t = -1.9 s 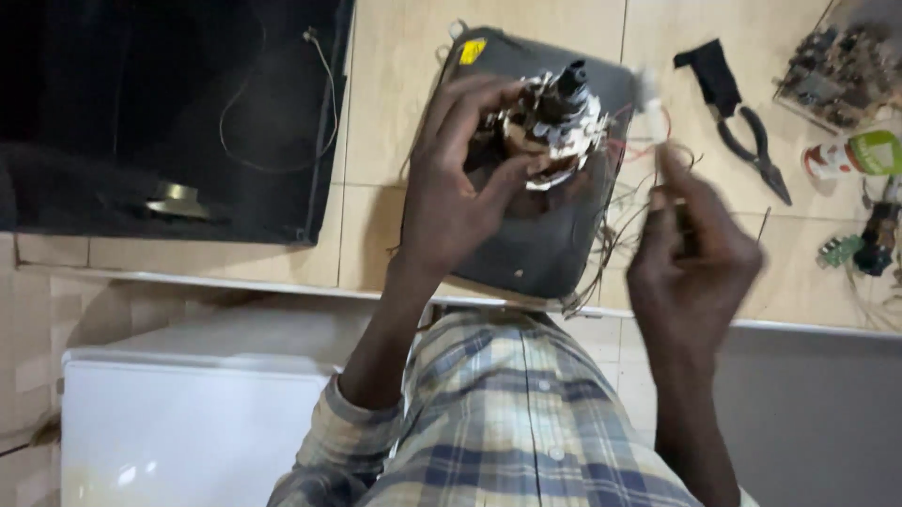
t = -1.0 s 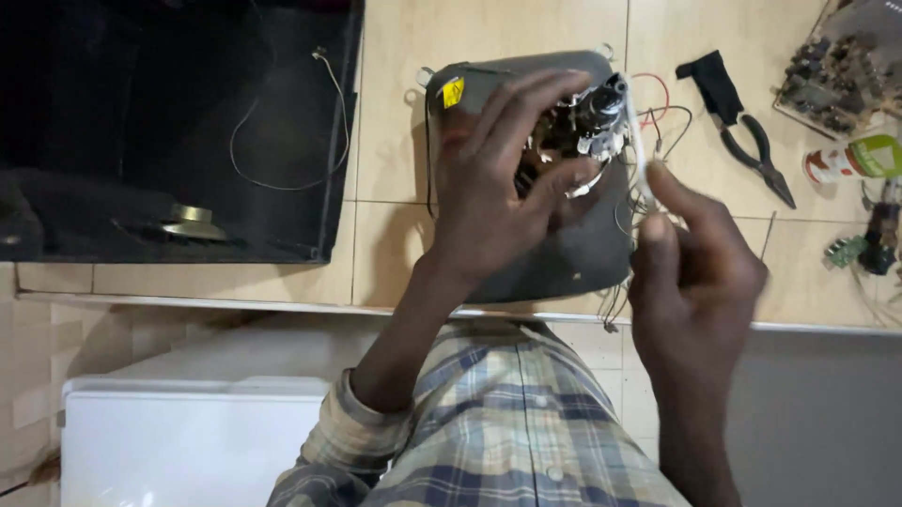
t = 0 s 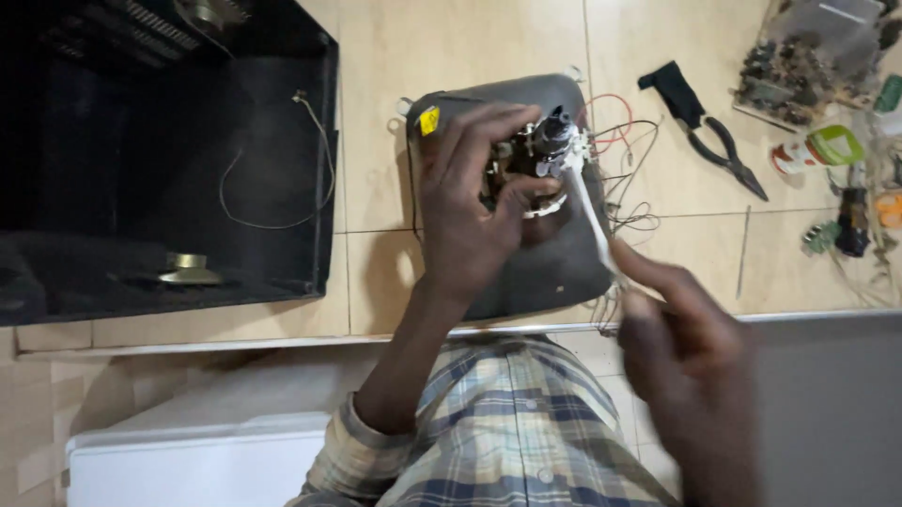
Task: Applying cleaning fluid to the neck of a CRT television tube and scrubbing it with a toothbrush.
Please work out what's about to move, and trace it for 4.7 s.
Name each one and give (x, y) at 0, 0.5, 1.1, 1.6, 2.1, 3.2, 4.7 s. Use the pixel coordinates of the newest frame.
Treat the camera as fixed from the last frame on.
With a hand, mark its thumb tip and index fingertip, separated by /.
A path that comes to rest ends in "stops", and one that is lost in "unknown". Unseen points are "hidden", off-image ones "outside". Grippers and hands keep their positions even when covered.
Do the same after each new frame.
grey CRT television tube: (519, 194) (545, 192) (557, 194) (567, 186) (595, 185) (611, 187) (614, 191)
white and green toothbrush: (595, 225) (596, 211) (602, 224) (619, 194) (623, 208) (616, 178) (572, 252)
left hand: (555, 166)/(531, 108) (569, 164)/(543, 109) (584, 171)/(541, 122) (588, 172)/(536, 135) (588, 158)/(562, 89) (607, 129)/(570, 124) (623, 131)/(536, 134)
right hand: (634, 293)/(616, 246) (618, 256)/(594, 213) (633, 265)/(597, 228) (650, 227)/(603, 194) (666, 244)/(618, 211) (649, 224)/(609, 182) (612, 331)/(580, 296)

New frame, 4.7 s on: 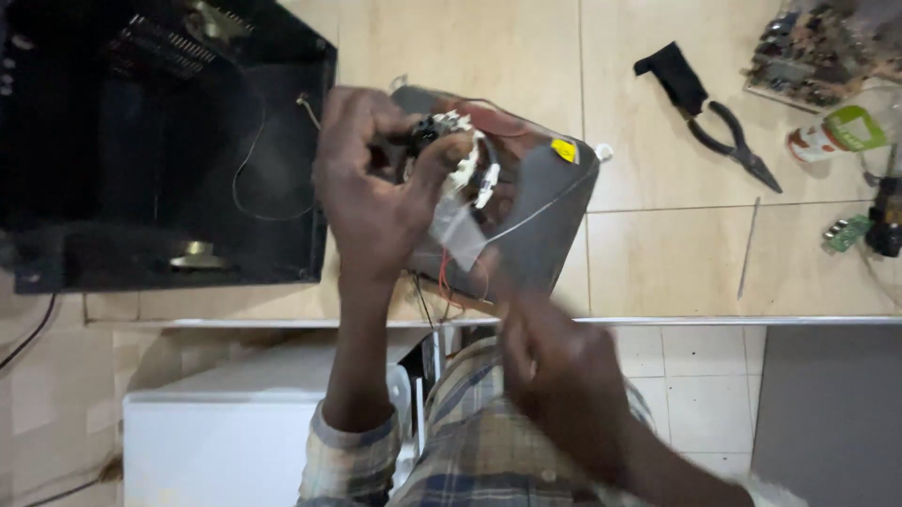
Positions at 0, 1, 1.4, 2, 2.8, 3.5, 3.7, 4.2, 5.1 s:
grey CRT television tube: (479, 194) (422, 197) (406, 195) (418, 191) (410, 188) (404, 190) (418, 197) (409, 207) (399, 203)
white and green toothbrush: (472, 251) (521, 173) (475, 197) (543, 159) (591, 121) (552, 189) (488, 228) (480, 210) (600, 240)
left hand: (464, 139)/(412, 142) (479, 204)/(408, 132) (471, 220)/(402, 130) (471, 200)/(410, 119) (433, 200)/(420, 117) (376, 188)/(412, 123) (394, 199)/(418, 124) (374, 196)/(416, 128) (385, 200)/(402, 139)
right hand: (507, 327)/(478, 293) (559, 164)/(554, 153) (533, 186)/(516, 170) (573, 169)/(575, 161) (609, 134)/(612, 119) (573, 195)/(578, 193) (530, 226)/(526, 216) (510, 206)/(511, 207) (630, 272)/(627, 253)

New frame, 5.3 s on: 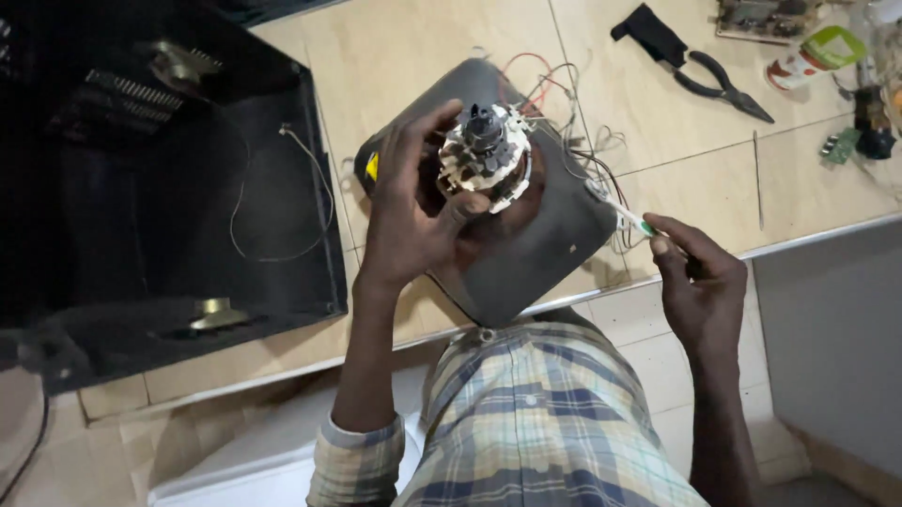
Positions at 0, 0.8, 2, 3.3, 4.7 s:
grey CRT television tube: (488, 189) (508, 180) (523, 177) (570, 126) (584, 128)
white and green toothbrush: (627, 214) (550, 212) (584, 156) (706, 113) outside
left hand: (480, 206)/(458, 111) (534, 188)/(459, 123) (535, 175)/(450, 130) (615, 90)/(511, 82) (552, 152)/(526, 118)
right hand: (657, 241)/(650, 223) (613, 240)/(586, 205) (633, 196)/(620, 177) (739, 148)/(716, 115) outside

